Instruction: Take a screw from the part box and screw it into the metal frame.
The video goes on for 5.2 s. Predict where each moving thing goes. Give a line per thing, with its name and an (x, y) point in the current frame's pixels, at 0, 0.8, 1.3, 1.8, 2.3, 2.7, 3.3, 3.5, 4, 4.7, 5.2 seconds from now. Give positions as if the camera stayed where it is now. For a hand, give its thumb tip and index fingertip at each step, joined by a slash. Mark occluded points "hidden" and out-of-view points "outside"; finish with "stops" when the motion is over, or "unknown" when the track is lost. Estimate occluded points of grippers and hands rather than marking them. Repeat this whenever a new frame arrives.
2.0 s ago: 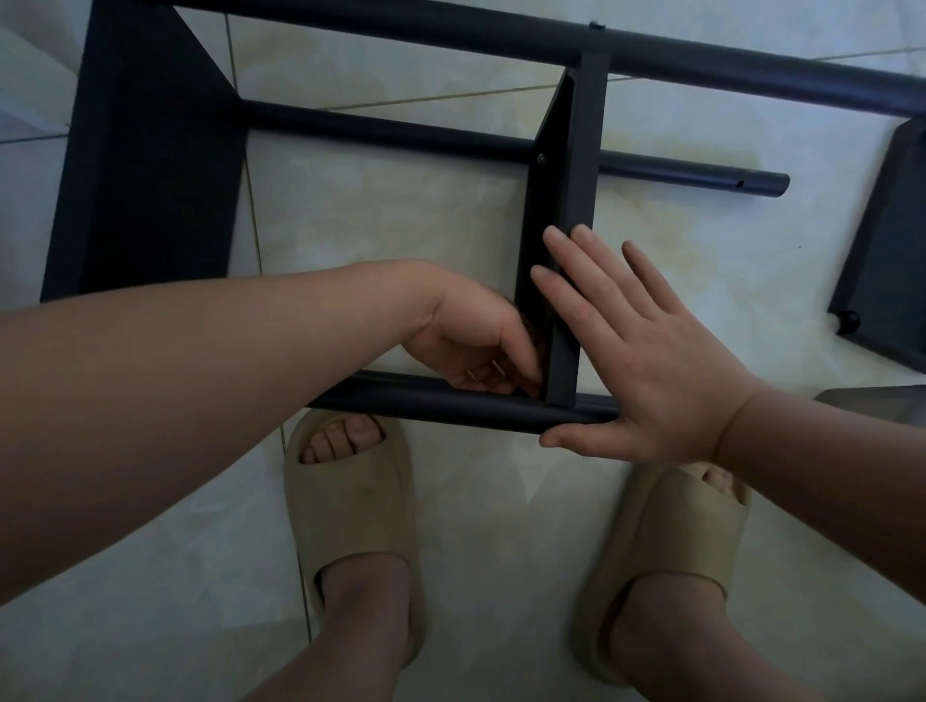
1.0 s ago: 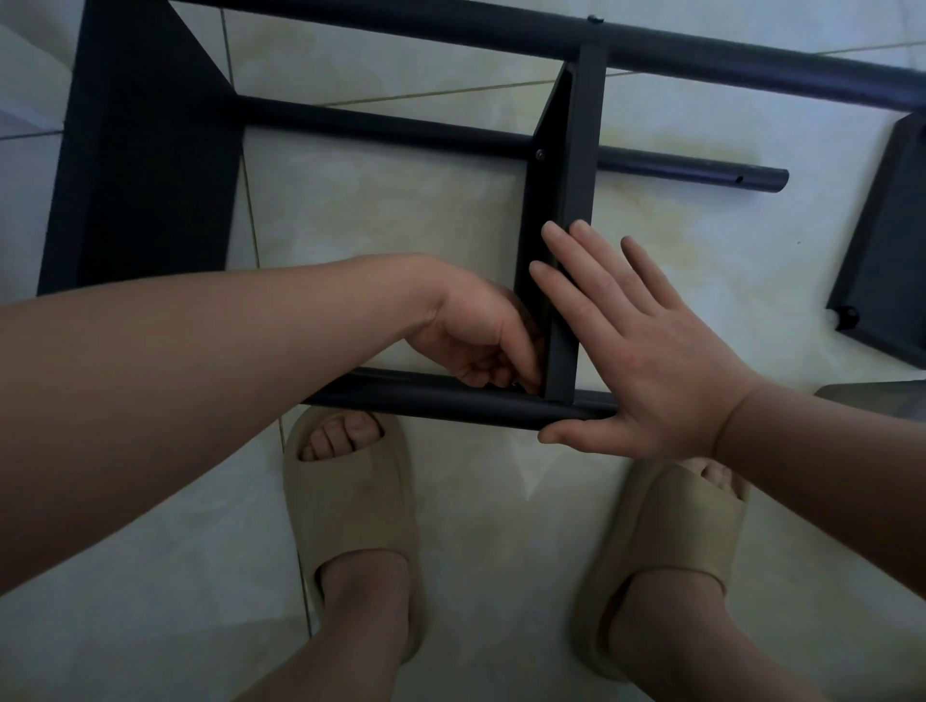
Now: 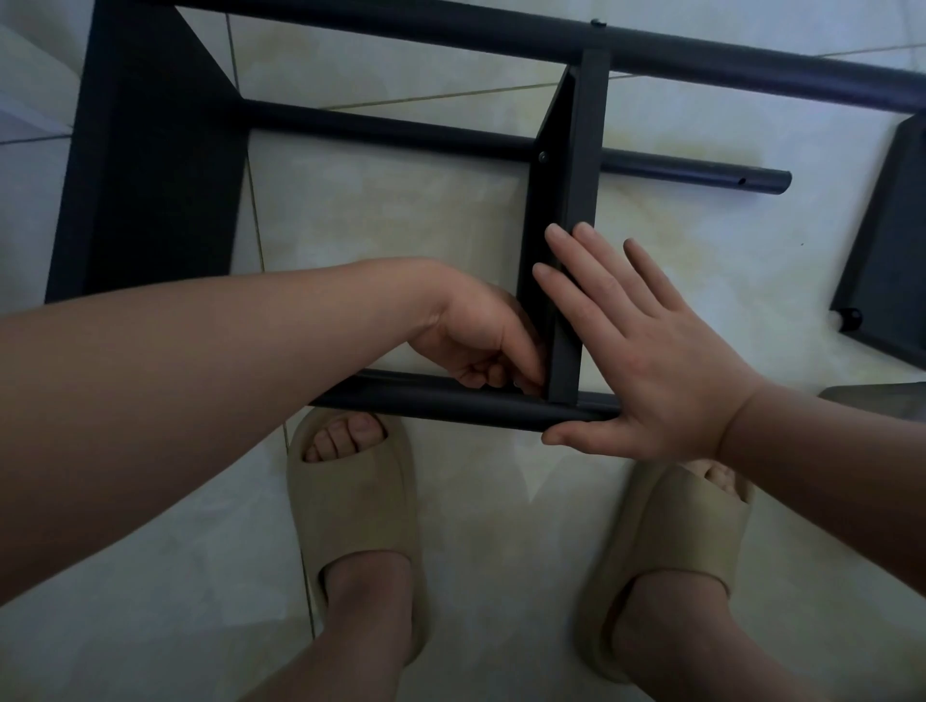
black metal shelf frame: (567, 198) (569, 197) (568, 197) (568, 197) (568, 197) (568, 198) (567, 198) (568, 198) (567, 198) (516, 273) (494, 254)
left hand: (533, 392)/(541, 391) (536, 388)/(543, 390) (531, 388)/(544, 382) (532, 393)/(540, 391) (529, 389)/(545, 385) (531, 389)/(540, 387) (530, 384)/(543, 392) (534, 392)/(544, 391) (532, 390)/(545, 387) (623, 176)/(645, 130) (660, 60)/(689, 51)
right hand: (536, 418)/(548, 260) (537, 418)/(547, 261) (535, 417)/(547, 262) (536, 418)/(548, 261) (536, 418)/(548, 261) (535, 418)/(546, 261) (536, 418)/(547, 261) (534, 418)/(547, 260) (536, 419)/(547, 263) (681, 377)/(656, 324) (670, 444)/(641, 410)

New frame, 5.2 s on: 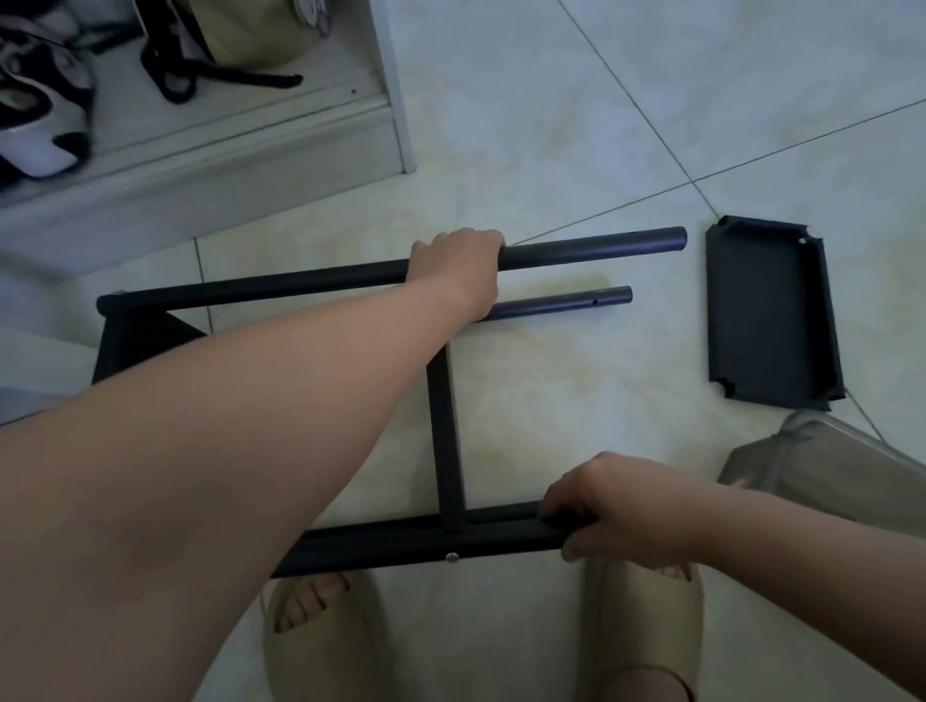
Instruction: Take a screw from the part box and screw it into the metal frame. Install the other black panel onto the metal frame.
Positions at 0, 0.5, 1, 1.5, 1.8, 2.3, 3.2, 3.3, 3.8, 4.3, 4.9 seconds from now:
black metal shelf frame: (441, 391) (408, 257) outside outside outside outside stops
black tray panel: (771, 313) (771, 313) (771, 313) (771, 313) (771, 313) (771, 313) (771, 313) (771, 313) (756, 307) outside hidden
left hand: (474, 266)/(495, 254) outside unknown
right hand: (559, 544)/(538, 518) (677, 346)/(637, 325) outside/(603, 44) outside/(335, 19) (336, 168)/(262, 95) unknown

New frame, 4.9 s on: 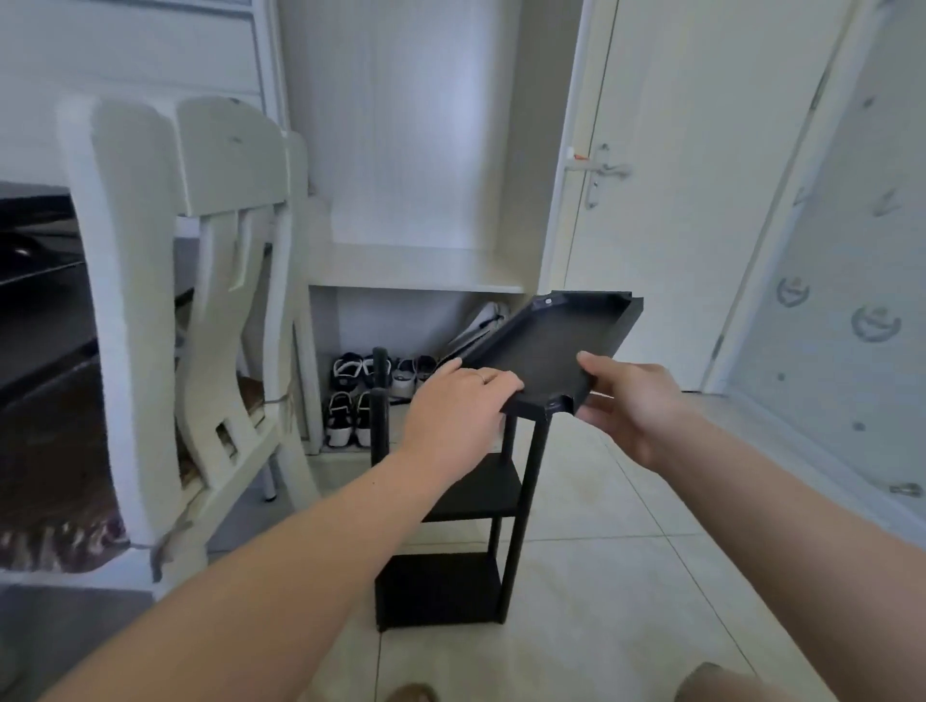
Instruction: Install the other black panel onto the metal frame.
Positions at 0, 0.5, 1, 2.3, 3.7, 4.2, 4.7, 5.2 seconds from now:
black tray panel: (550, 347) (454, 336) (444, 343) (462, 364) (467, 373) (462, 371) stops
left hand: (492, 404)/(519, 384) (414, 339)/(410, 324) (367, 326)/(373, 328) (380, 360)/(386, 364) (385, 362)/(388, 373) (379, 361)/(383, 371) (382, 363)/(387, 373) (383, 360)/(392, 369)
right hand: (577, 361)/(572, 372) (513, 340)/(536, 326) (527, 344)/(526, 336) (544, 360)/(534, 359) (547, 371)/(544, 372) (540, 365)/(541, 370) (540, 364)/(540, 371) (540, 358)/(535, 363)

